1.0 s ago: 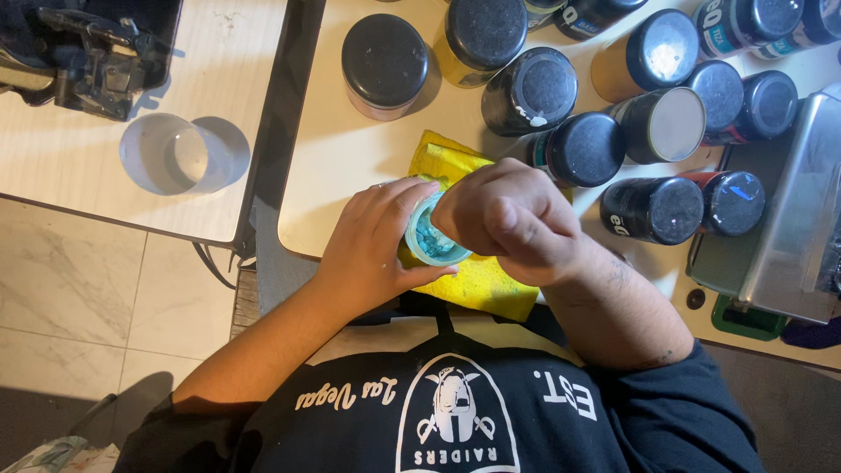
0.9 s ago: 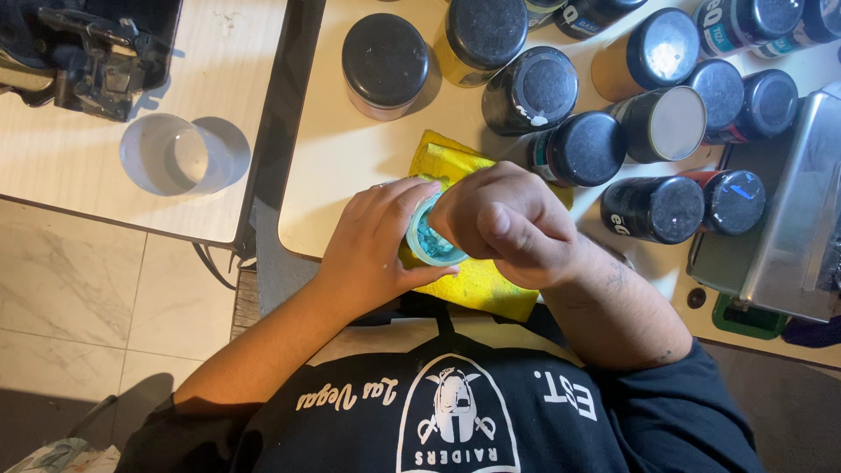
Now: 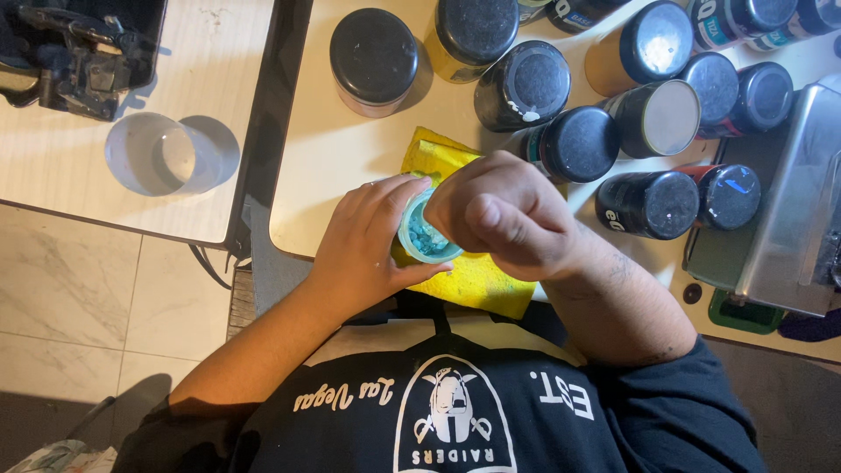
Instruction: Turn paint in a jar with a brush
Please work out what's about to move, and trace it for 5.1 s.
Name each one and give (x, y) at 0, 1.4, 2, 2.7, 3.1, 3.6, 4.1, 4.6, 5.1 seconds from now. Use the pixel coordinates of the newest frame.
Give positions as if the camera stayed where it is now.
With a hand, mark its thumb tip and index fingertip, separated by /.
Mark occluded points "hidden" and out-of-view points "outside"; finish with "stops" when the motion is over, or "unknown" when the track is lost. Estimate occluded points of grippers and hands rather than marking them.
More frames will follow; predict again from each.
yellow-handled paintbrush: hidden hidden hidden (498, 223) (489, 267) (528, 247) (493, 194) (532, 218) (499, 213)
right hand: (468, 210)/(495, 257) (482, 178)/(492, 246) (484, 173)/(486, 251) (449, 224)/(456, 212) (455, 277)/(442, 264) (507, 266)/(484, 244) (456, 194)/(473, 212) (518, 201)/(491, 220) (455, 210)/(462, 216)

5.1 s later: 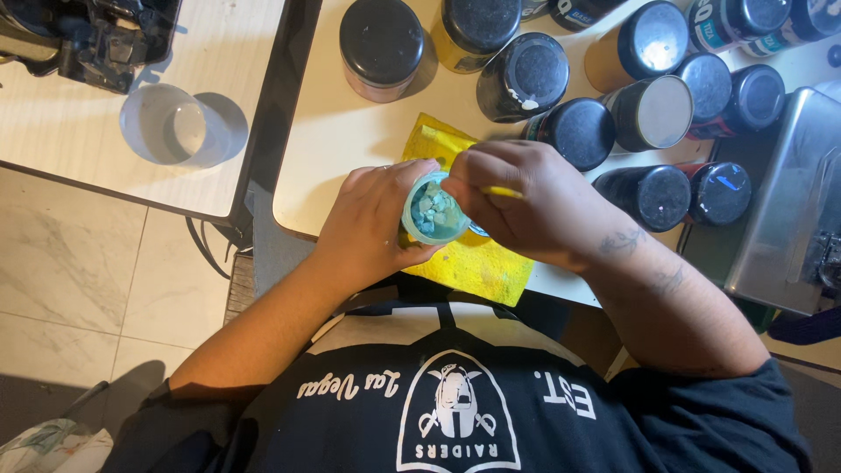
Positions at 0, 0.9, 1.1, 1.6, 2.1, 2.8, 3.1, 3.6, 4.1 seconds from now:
yellow-handled paintbrush: (497, 192) (503, 218) (499, 223) (505, 220) (479, 224) (506, 230) (474, 245) (487, 223) (492, 235)
right hand: (455, 188)/(461, 194) (459, 216)/(460, 215) (455, 215)/(460, 211) (471, 227)/(462, 219) (441, 222)/(435, 215) (480, 242)/(458, 234) (445, 238)/(437, 232) (447, 222)/(449, 218) (452, 235)/(452, 229)

